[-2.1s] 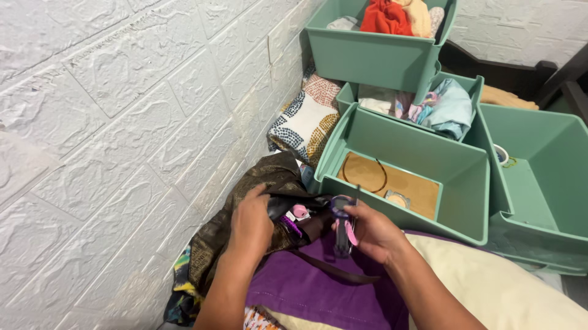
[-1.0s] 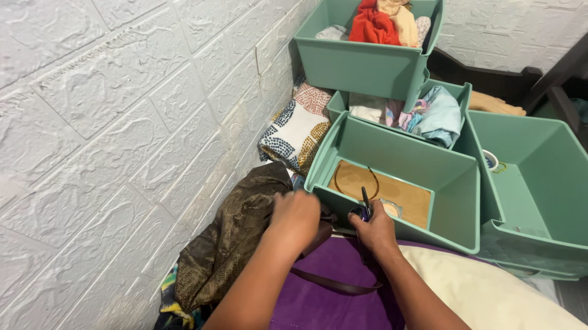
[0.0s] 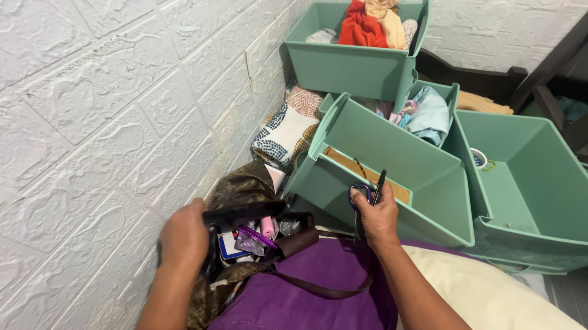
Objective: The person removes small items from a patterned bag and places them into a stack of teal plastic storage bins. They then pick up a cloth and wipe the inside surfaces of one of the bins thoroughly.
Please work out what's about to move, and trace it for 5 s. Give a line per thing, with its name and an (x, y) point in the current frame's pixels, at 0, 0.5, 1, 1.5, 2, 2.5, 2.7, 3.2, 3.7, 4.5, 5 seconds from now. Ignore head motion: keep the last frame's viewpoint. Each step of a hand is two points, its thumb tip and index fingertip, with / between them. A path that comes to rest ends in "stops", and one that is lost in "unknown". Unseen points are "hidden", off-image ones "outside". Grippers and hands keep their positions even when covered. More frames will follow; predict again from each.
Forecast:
brown patterned bag: (239, 234) (241, 228) (235, 235) (234, 233) (239, 243) (232, 240) (239, 237) (239, 237) (243, 230) (243, 212) (243, 212)
bunch of small purple and black items with a pen: (365, 200) (351, 213) (350, 210) (274, 208) (289, 176) (282, 251) (259, 249) hidden hidden hidden hidden
left hand: (194, 216)/(202, 210) (204, 187)/(215, 173) (288, 260)/(295, 243) (248, 282)/(244, 289) (282, 319)/(271, 304) (239, 265)/(233, 240) (192, 258)/(203, 227) (210, 270)/(221, 229) (222, 275)/(235, 230) (384, 234)/(390, 205) (402, 226)/(395, 204)
right hand: (353, 192)/(367, 186) (337, 208)/(353, 202) (336, 210)/(346, 194) (283, 216)/(269, 198) (287, 185)/(293, 167) (285, 254)/(269, 245) (245, 258)/(243, 249) (229, 276)/(231, 265) (241, 279)/(245, 260) (459, 223)/(455, 234) (579, 201)/(574, 207)

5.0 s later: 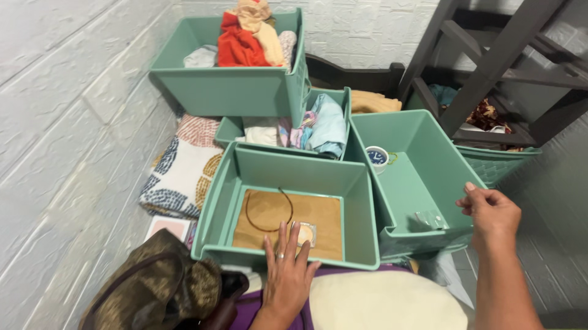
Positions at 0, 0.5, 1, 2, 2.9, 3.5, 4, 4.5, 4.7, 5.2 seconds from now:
small clear plastic pouch: (428, 220) (428, 220) (403, 217) (348, 209) (331, 230) (328, 230) (312, 225) (324, 248) stops
silver and black pen: hidden (414, 237) (414, 237) hidden hidden hidden (387, 179) (261, 280) (304, 304) (270, 329)
clear gray pen: hidden hidden hidden hidden hidden hidden hidden (309, 300) (268, 308) outside
left hand: (319, 263)/(307, 240) (333, 259)/(326, 231) (329, 258)/(327, 235) (342, 215)/(339, 212) (324, 222)/(324, 219) (322, 223)/(321, 221) (312, 226)/(312, 212) (266, 277)/(281, 274) (269, 303)/(283, 301) outside
right hand: (467, 187)/(465, 192) (427, 212)/(422, 203) (425, 228)/(422, 220) (370, 195)/(368, 193) (419, 245)/(412, 243) (410, 238)/(402, 235) (411, 191)/(408, 186) (300, 282)/(293, 282) (293, 284)/(287, 283) (260, 310)/(264, 318)

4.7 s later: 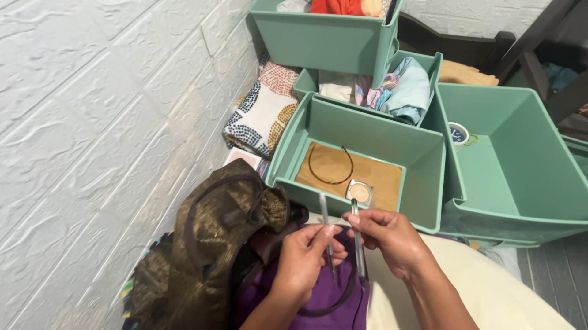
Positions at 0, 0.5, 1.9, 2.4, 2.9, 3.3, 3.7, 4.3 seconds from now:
silver and black pen: (358, 240) (329, 248) hidden hidden hidden hidden hidden hidden
clear gray pen: (327, 234) (320, 255) hidden hidden hidden hidden hidden hidden
left hand: (330, 229)/(340, 232) (319, 254)/(314, 257) (283, 247)/(288, 202) (400, 190)/(407, 152) (393, 195)/(397, 167) (394, 191)/(397, 168) (387, 197)/(394, 171) (381, 197)/(389, 173)
right hand: (353, 220)/(345, 220) (323, 230)/(325, 238) (301, 238)/(290, 228) (503, 170)/(501, 160) (466, 175)/(461, 171) (429, 178)/(428, 169) (435, 155)/(440, 150) (450, 146)/(467, 149)

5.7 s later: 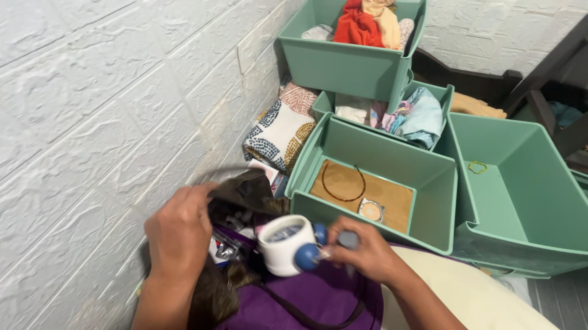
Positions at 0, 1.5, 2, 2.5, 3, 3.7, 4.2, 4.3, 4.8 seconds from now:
brown patterned bag: (225, 248) (246, 183) stops
yellow-green bracelet: (477, 167) (477, 167) (477, 167) (477, 167) (472, 182) (458, 167) (466, 167) (468, 167) (477, 168)
left hand: (200, 199)/(214, 187) (309, 210)/(301, 186) (394, 217)/(385, 190) (415, 234)/(412, 200) (400, 233)/(398, 217) (384, 239)/(382, 227) (383, 239)/(380, 231) (382, 238)/(379, 230) (392, 235)/(389, 222)
right hand: (324, 254)/(332, 246) (369, 216)/(354, 231) (547, 208)/(512, 196) (510, 200)/(508, 196) (455, 197)/(458, 190) (471, 162)/(470, 161) (435, 173)/(435, 174) (435, 177)/(433, 176) (474, 145)/(473, 145)

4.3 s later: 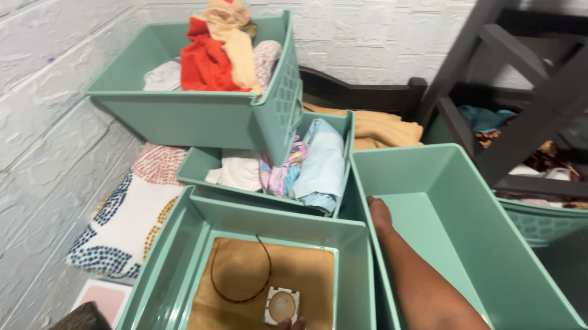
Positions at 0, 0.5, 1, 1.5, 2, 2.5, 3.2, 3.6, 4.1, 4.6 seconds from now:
brown patterned bag: (81, 319) (81, 319) (81, 319) outside outside outside outside stops
yellow-green bracelet: (393, 205) (399, 217) outside outside outside hidden hidden hidden hidden hidden
left hand: (312, 324)/(306, 314) outside/(305, 322) outside outside outside outside outside outside outside outside
right hand: (365, 204)/(363, 202) (390, 181)/(389, 179) outside outside outside outside outside outside outside outside

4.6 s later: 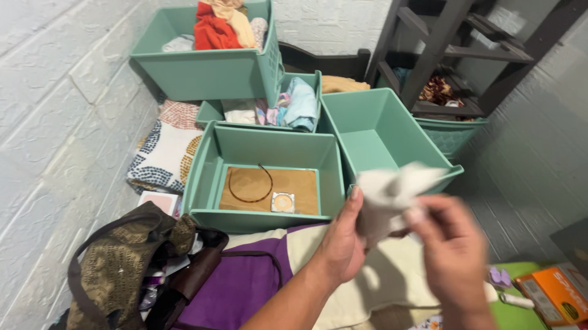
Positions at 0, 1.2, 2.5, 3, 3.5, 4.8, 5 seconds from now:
white cloth: (390, 197) (381, 209) (434, 234) (429, 240) (349, 258) (341, 285) (340, 292)
teal plastic storage bin: (381, 142) (386, 152) (428, 120) (415, 107) (341, 114) (341, 138) (329, 146)
left hand: (360, 199)/(376, 186) (342, 273)/(340, 252) (309, 210)/(301, 194) (350, 169)/(306, 121) (301, 207)/(285, 168) (282, 224)/(261, 162) (276, 232)/(257, 175)
right hand: (416, 216)/(421, 203) (390, 185)/(383, 196) (442, 206)/(434, 208) (449, 200)/(437, 192) (360, 224)/(351, 212) (348, 250)/(341, 234) (344, 253)/(340, 243)

